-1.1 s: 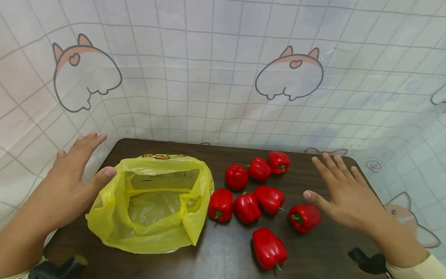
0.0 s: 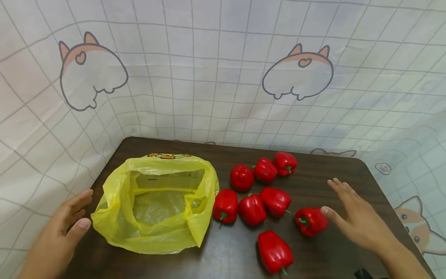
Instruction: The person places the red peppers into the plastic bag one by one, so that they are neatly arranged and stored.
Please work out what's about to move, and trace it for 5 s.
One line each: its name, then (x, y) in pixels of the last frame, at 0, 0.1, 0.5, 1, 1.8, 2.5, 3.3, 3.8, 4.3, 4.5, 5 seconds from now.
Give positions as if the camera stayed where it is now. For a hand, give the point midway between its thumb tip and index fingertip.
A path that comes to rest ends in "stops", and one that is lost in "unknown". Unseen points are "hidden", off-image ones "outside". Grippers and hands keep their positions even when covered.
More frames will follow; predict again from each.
red bell pepper: (311, 222) (311, 222) (311, 222) (311, 222) (311, 222) (312, 220) (311, 201) (299, 198) (273, 190) (258, 187) (226, 188)
left hand: (97, 199) (100, 206) (102, 216) (108, 230) (111, 224) (109, 220) (116, 225) (112, 226) (113, 225) (110, 225) (113, 222)
right hand: (321, 191) (319, 193) (317, 200) (315, 210) (313, 216) (311, 218) (310, 201) (298, 197) (274, 189) (261, 187) (229, 185)

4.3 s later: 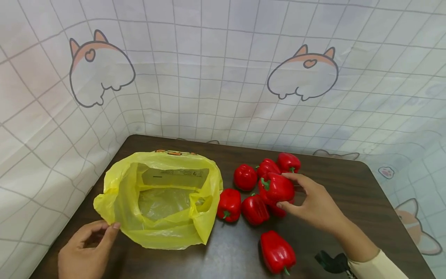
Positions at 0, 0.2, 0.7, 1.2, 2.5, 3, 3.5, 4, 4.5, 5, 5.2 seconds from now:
red bell pepper: (277, 189) (262, 186) (231, 186) (203, 182) (160, 181) (156, 183) (157, 190) (157, 192) stops
left hand: (118, 221) (116, 220) (119, 217) (120, 216) (125, 210) stops
right hand: (278, 188) (265, 186) (234, 183) (207, 180) (165, 179) (161, 180) (161, 186) (161, 185) (170, 192) (198, 197) (212, 196)

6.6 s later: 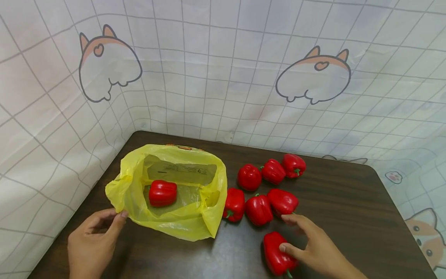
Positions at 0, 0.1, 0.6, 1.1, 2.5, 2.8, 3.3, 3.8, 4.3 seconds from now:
red bell pepper: (279, 253) (279, 253) (279, 253) (287, 254) (278, 241) (268, 225) (248, 202) (221, 184) (202, 176)
right hand: (277, 228) (279, 232) (279, 244) (278, 246) (276, 231) (268, 218) (250, 195) (226, 179) (206, 174)

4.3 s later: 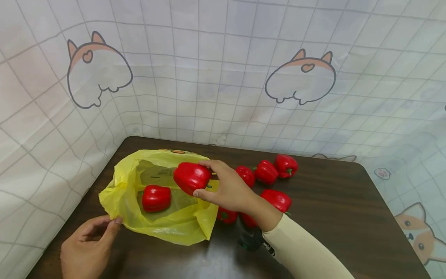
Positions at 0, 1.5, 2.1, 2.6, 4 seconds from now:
red bell pepper: (192, 177) (174, 179) (177, 181) stops
right hand: (199, 177) (177, 177) (180, 181) (180, 185) (248, 191)

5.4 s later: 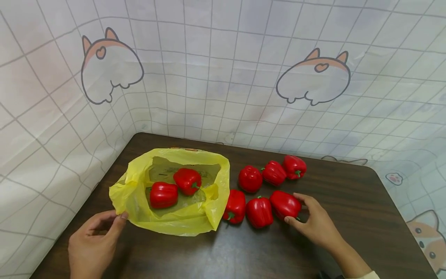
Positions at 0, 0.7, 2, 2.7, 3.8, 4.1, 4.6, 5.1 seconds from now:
red bell pepper: (286, 205) (280, 189) (222, 186) (195, 189) (176, 210) stops
right hand: (286, 203) (283, 188) (228, 183) (202, 186) (181, 203) (184, 202) (202, 198) (228, 196)

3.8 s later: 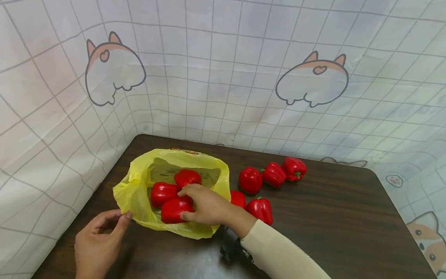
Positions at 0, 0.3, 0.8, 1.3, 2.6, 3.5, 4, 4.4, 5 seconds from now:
right hand: (182, 203) (185, 202) (202, 199) (228, 196) (260, 209) (262, 209) (266, 207) (262, 209) (262, 206)

